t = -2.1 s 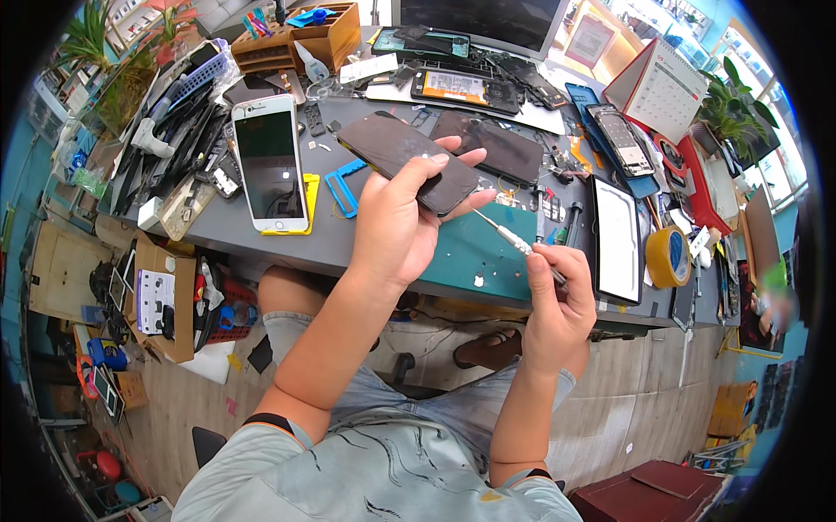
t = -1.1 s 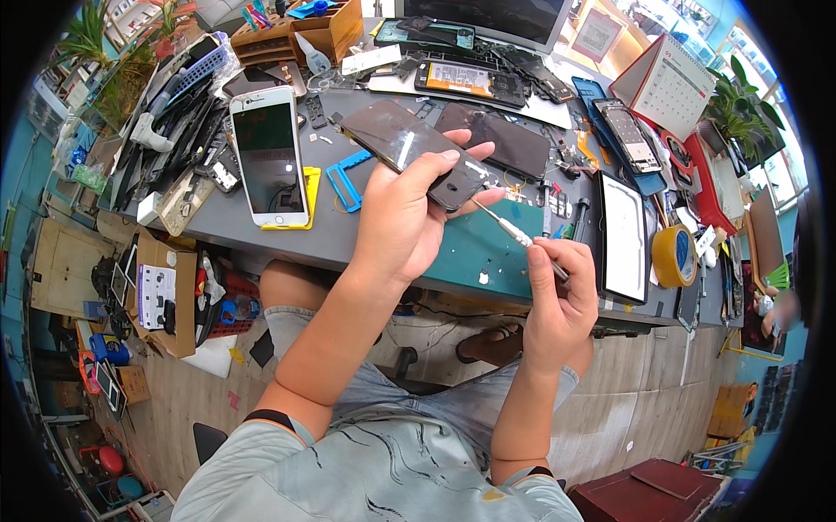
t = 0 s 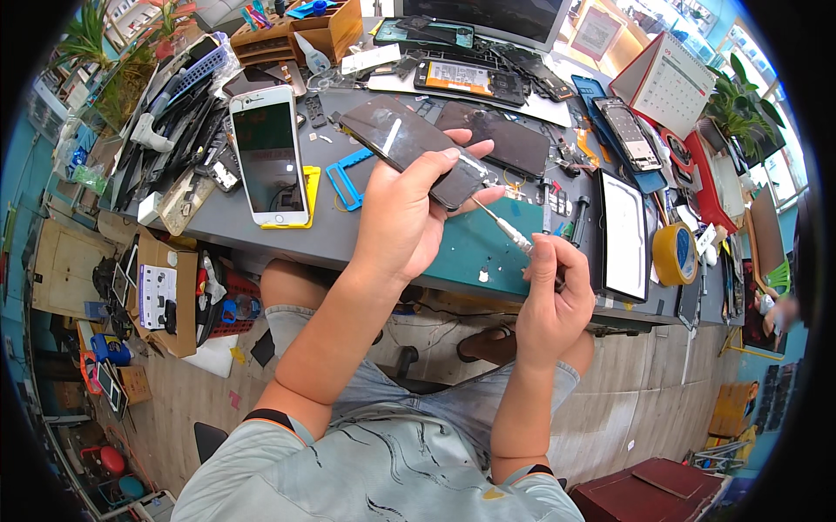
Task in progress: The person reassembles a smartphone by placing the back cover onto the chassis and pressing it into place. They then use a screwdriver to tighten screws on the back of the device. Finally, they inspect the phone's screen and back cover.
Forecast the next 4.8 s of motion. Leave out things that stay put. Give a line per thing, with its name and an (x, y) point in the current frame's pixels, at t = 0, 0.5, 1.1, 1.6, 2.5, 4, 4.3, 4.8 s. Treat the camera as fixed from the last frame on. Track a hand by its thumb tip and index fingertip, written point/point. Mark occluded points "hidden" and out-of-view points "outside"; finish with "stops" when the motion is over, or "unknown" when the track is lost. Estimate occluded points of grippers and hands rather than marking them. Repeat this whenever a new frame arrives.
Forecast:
silver precision screwdriver: (517, 239) (516, 237) (515, 237) (517, 238) (517, 240) (521, 245) (526, 243) (596, 229)
left hand: (451, 150)/(455, 126) (447, 150)/(458, 132) (447, 148)/(452, 127) (446, 149)/(450, 128) (448, 150)/(446, 123) (444, 154)/(443, 122) (445, 151)/(440, 113) (448, 140)/(446, 120)
right hand: (526, 249)/(537, 242) (528, 247)/(547, 229) (525, 248)/(539, 230) (521, 249)/(545, 228) (519, 253)/(540, 230) (518, 253)/(532, 231) (520, 251)/(532, 229) (586, 251)/(590, 233)

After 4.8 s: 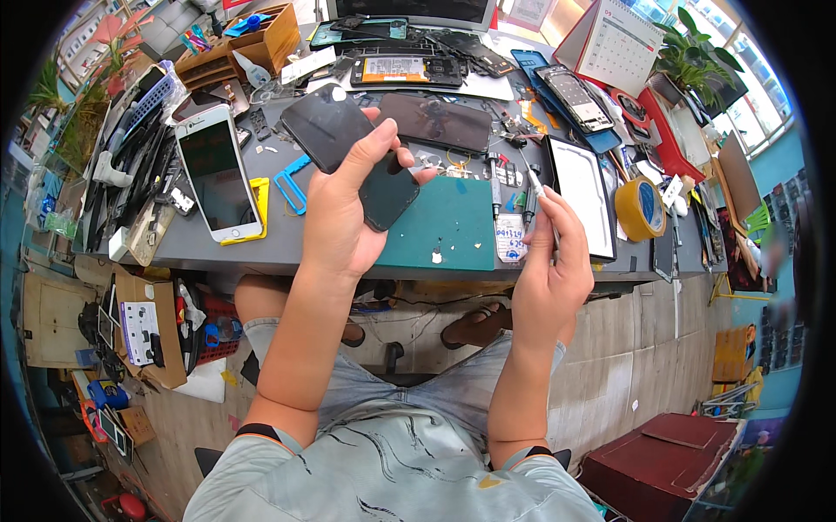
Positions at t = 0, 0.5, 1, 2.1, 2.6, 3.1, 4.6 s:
blue smartphone with sticker on back: (350, 154) (366, 159) (382, 160) (398, 161) stops
silver precision screwdriver: (539, 192) (512, 184) stops
left hand: (380, 130)/(380, 112) (298, 114)/(410, 118) (314, 114)/(431, 121) (339, 114)/(446, 126) (342, 115)/(442, 150) (336, 121)/(443, 150) (334, 126)/(437, 130)
right hand: (542, 218)/(544, 200) (518, 211)/(517, 189) (513, 208)/(520, 187) (413, 220)/(466, 115) (392, 244)/(444, 124) (402, 245)/(446, 128) (431, 245)/(446, 131)

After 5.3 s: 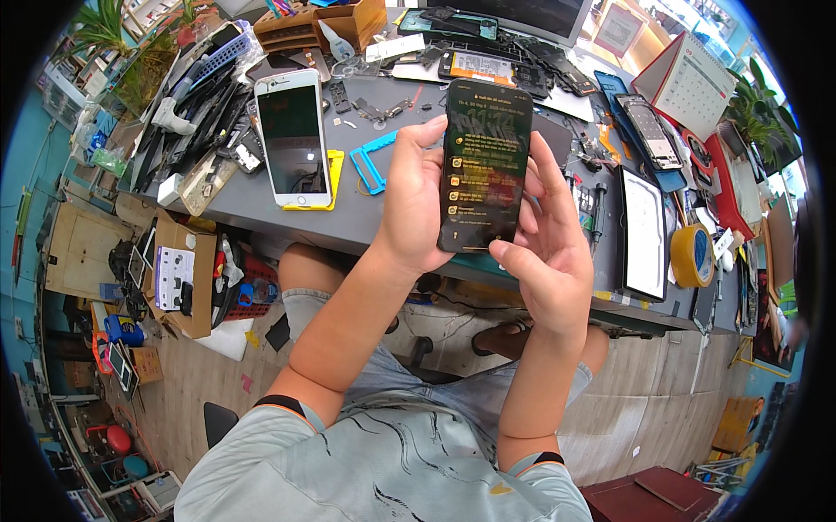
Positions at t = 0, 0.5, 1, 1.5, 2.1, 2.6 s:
blue smartphone with sticker on back: (485, 166) (447, 157) (421, 156) (478, 136) (503, 136) (503, 136)
left hand: (428, 115)/(527, 142) (391, 95)/(483, 121) (377, 103)/(440, 107) (448, 118)/(457, 103) (477, 135)/(479, 107) (485, 141)/(479, 106)
right hand: (498, 249)/(534, 138) (469, 245)/(520, 141) (441, 254)/(469, 164) (499, 200)/(506, 157) (540, 189)/(547, 150) (539, 190)/(547, 149)

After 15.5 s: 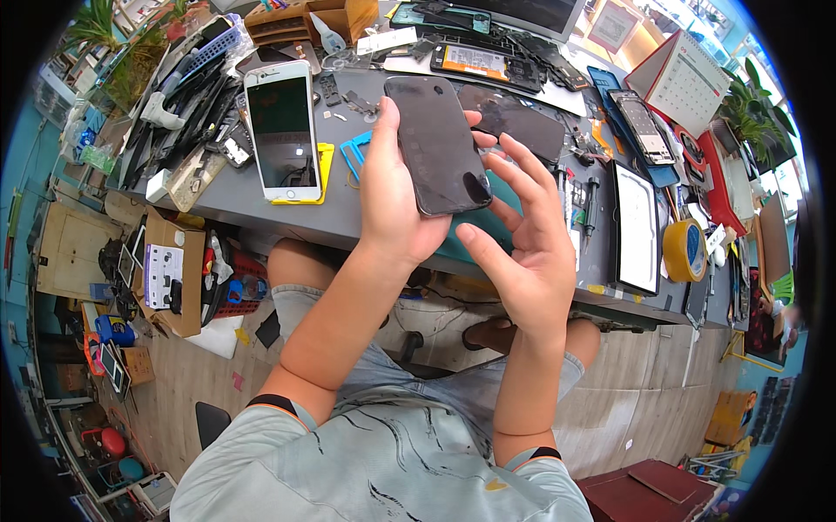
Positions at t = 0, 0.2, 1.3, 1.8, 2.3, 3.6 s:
blue smartphone with sticker on back: (438, 144) (439, 141) (442, 141) (444, 142) (474, 142) (427, 145)
left hand: (378, 105)/(457, 102) (382, 101)/(462, 99) (382, 97)/(460, 93) (386, 94)/(464, 102) (440, 90)/(463, 93) (394, 101)/(453, 90)
right hand: (465, 232)/(490, 159) (467, 227)/(493, 155) (473, 203)/(498, 149) (441, 224)/(491, 142) (491, 193)/(501, 148) (371, 368)/(369, 350)

